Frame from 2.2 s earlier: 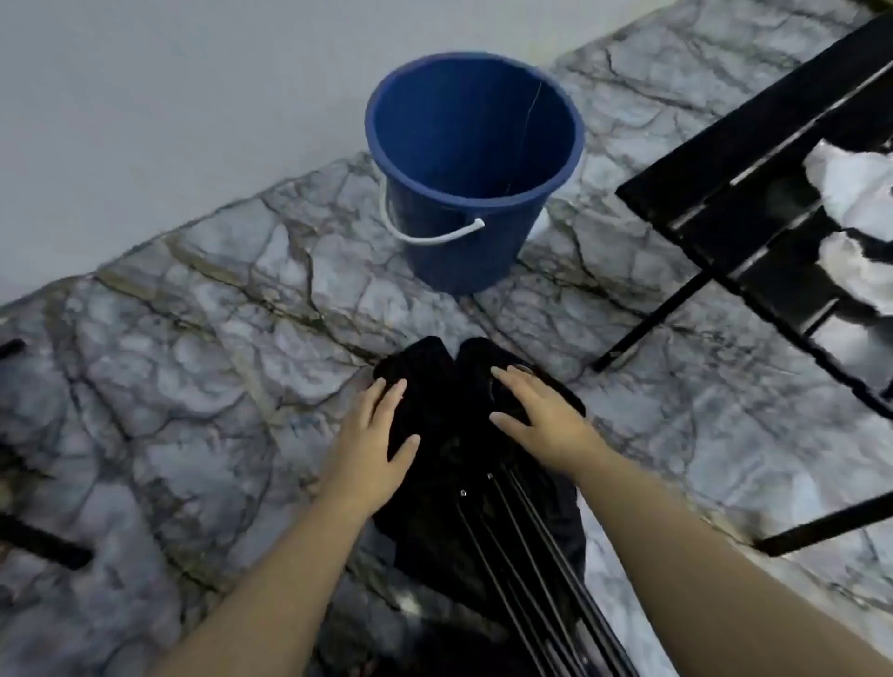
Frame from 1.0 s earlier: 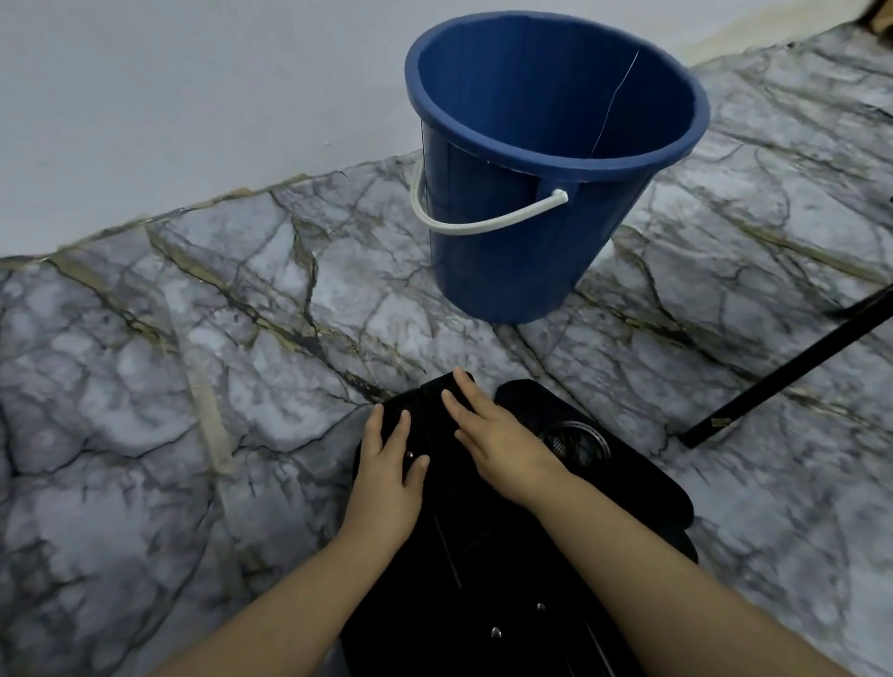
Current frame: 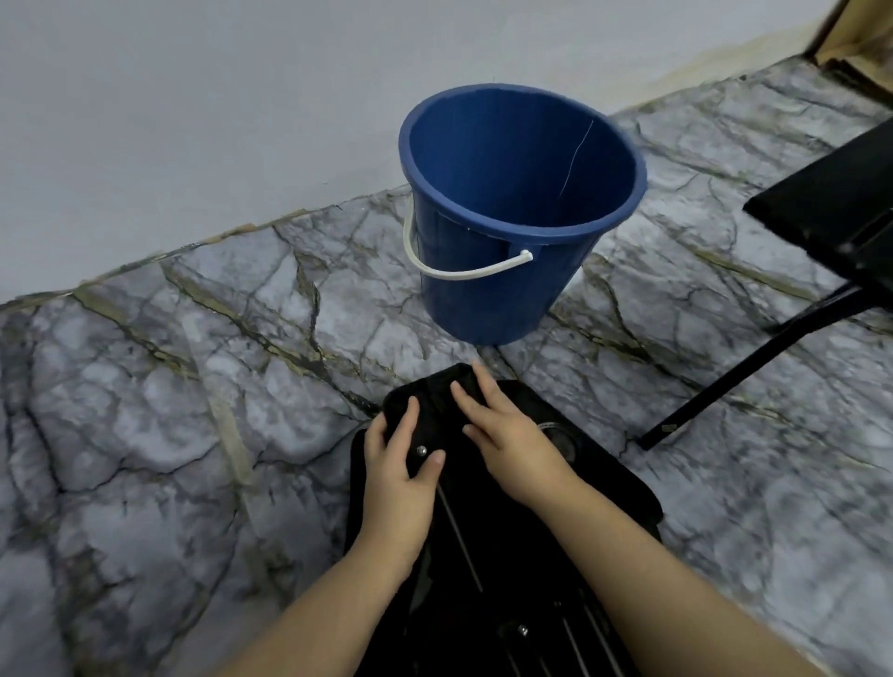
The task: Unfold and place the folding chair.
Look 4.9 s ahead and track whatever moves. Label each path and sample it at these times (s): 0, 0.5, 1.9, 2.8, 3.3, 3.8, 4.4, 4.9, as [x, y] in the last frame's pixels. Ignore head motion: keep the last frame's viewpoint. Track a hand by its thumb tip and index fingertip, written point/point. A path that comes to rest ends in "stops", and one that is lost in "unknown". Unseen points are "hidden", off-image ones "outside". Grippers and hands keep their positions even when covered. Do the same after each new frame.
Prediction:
black folding camping chair: [495, 558] outside hidden hidden hidden outside outside outside

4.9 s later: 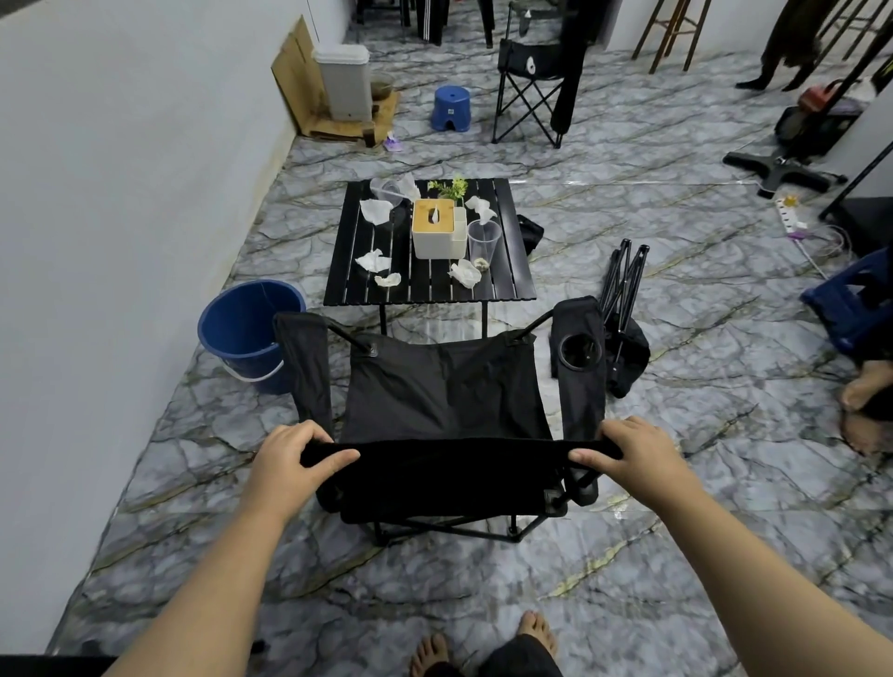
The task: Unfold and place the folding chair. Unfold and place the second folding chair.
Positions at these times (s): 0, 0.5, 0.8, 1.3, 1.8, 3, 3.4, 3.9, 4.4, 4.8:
black folding camping chair: [446, 422] [448, 421] [451, 421] [306, 579] stops
left hand: [354, 450]/[327, 455] [345, 462]/[305, 474] [337, 456]/[297, 469] [524, 408]/[505, 410] [807, 413]/[781, 393] [765, 198]/[740, 203] [690, 225]/[668, 236] [710, 268]/[699, 286] [630, 346]/[628, 363] [612, 363]/[607, 376]
right hand: [574, 448]/[610, 453] [567, 447]/[622, 461] [576, 448]/[618, 463] [647, 424]/[650, 429] [862, 422]/[854, 405] [784, 194]/[760, 192] [703, 205]/[677, 210] [690, 244]/[672, 259] [617, 336]/[608, 347] [600, 357]/[595, 367]

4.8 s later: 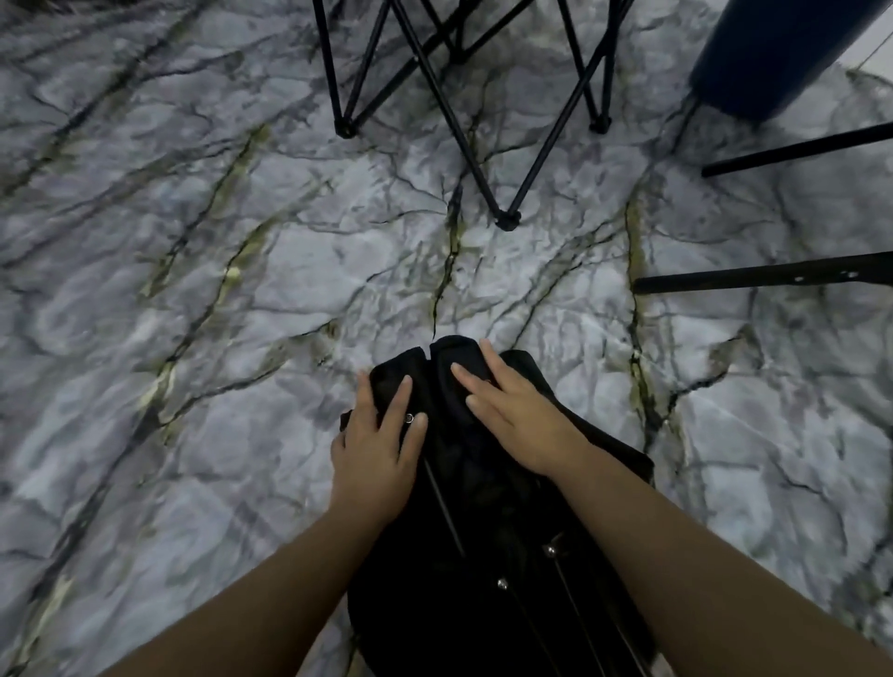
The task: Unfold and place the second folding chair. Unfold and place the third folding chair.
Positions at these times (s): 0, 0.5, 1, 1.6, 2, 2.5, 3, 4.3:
black folding camping chair: [502, 544] [499, 530] [546, 627] hidden hidden hidden hidden outside
left hand: [427, 413]/[408, 372] [427, 407]/[409, 365] [436, 368]/[416, 271] unknown
right hand: [465, 399]/[450, 361] [454, 392]/[439, 357] [511, 340]/[476, 265] unknown

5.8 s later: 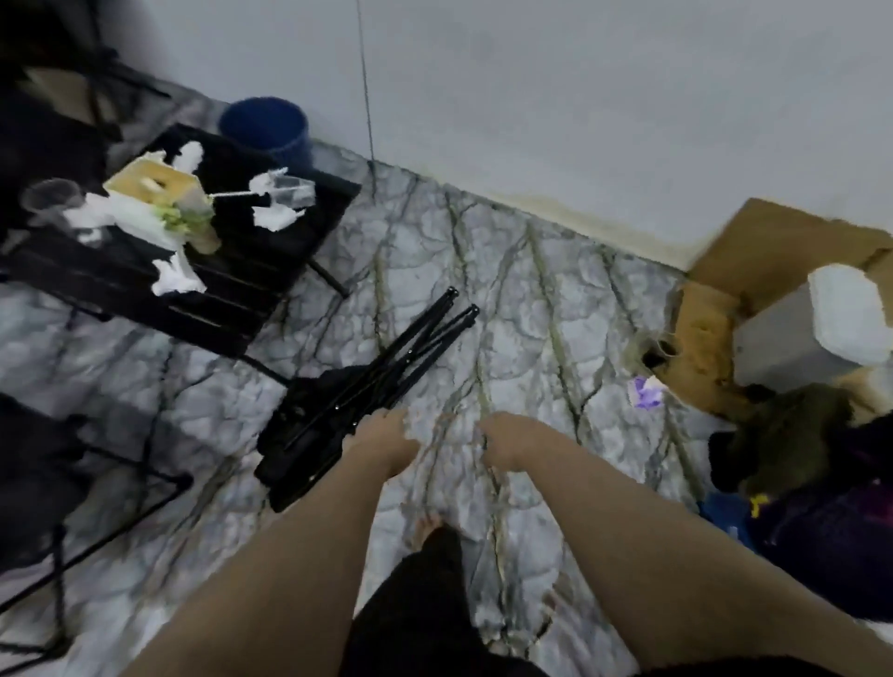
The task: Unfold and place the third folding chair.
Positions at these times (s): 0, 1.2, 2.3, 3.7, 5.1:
black folding camping chair: [349, 405] [349, 405] [339, 431] [356, 351] [523, 217]
left hand: [420, 436]/[406, 410] [316, 443]/[295, 464] [313, 469]/[298, 480] [327, 404]/[292, 420] [545, 274]/[535, 267]
right hand: [478, 456]/[476, 435] [314, 419]/[293, 427] [285, 458]/[272, 469] [288, 349]/[254, 354] [560, 190]/[554, 179]

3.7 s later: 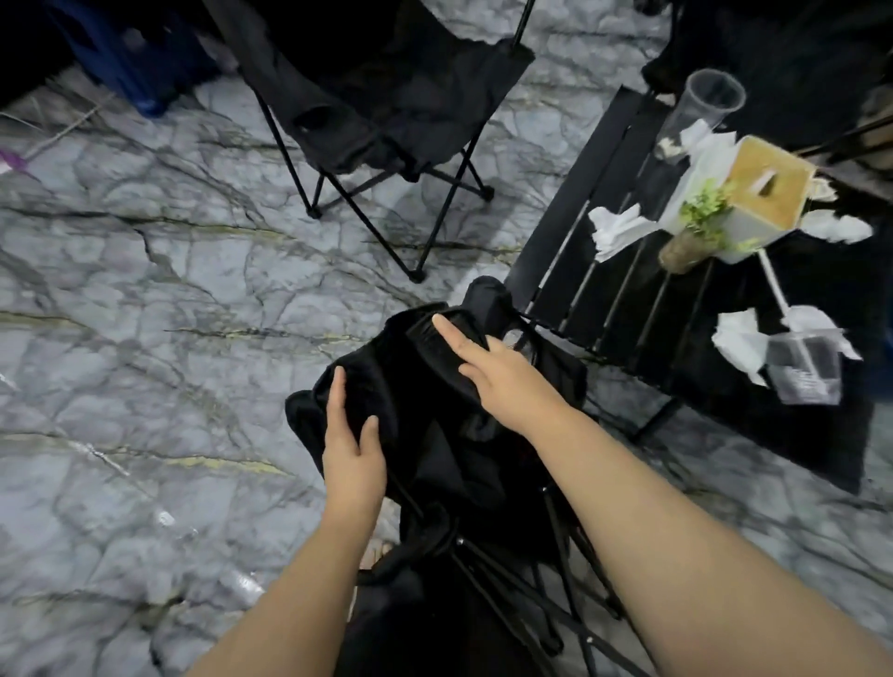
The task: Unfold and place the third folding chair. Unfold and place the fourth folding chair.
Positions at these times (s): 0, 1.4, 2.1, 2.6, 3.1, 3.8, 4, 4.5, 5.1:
black folding camping chair: [453, 468] outside outside hidden outside hidden hidden hidden hidden
left hand: [372, 413]/[342, 362] outside outside unknown
right hand: [464, 359]/[438, 308] outside outside unknown

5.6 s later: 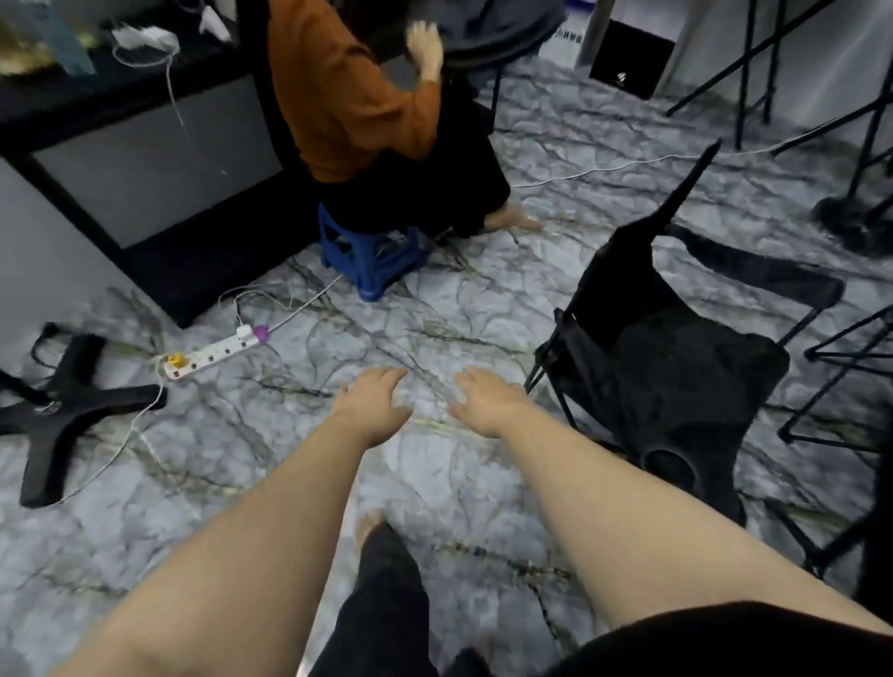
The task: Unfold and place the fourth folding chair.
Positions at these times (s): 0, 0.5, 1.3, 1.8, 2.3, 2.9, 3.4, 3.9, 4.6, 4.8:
black folding camping chair: [851, 377] [851, 377] [851, 377] [851, 377] [851, 377] [851, 377] [851, 377] [851, 377] [851, 377] outside
left hand: [410, 405]/[401, 366] [447, 225]/[452, 208] [625, 124]/[638, 118] [733, 100]/[749, 97] [878, 90]/outside outside outside outside outside outside
right hand: [447, 401]/[456, 368] [473, 228]/[488, 220] [638, 139]/[652, 141] [749, 117]/[770, 124] [886, 107]/outside outside outside outside outside outside

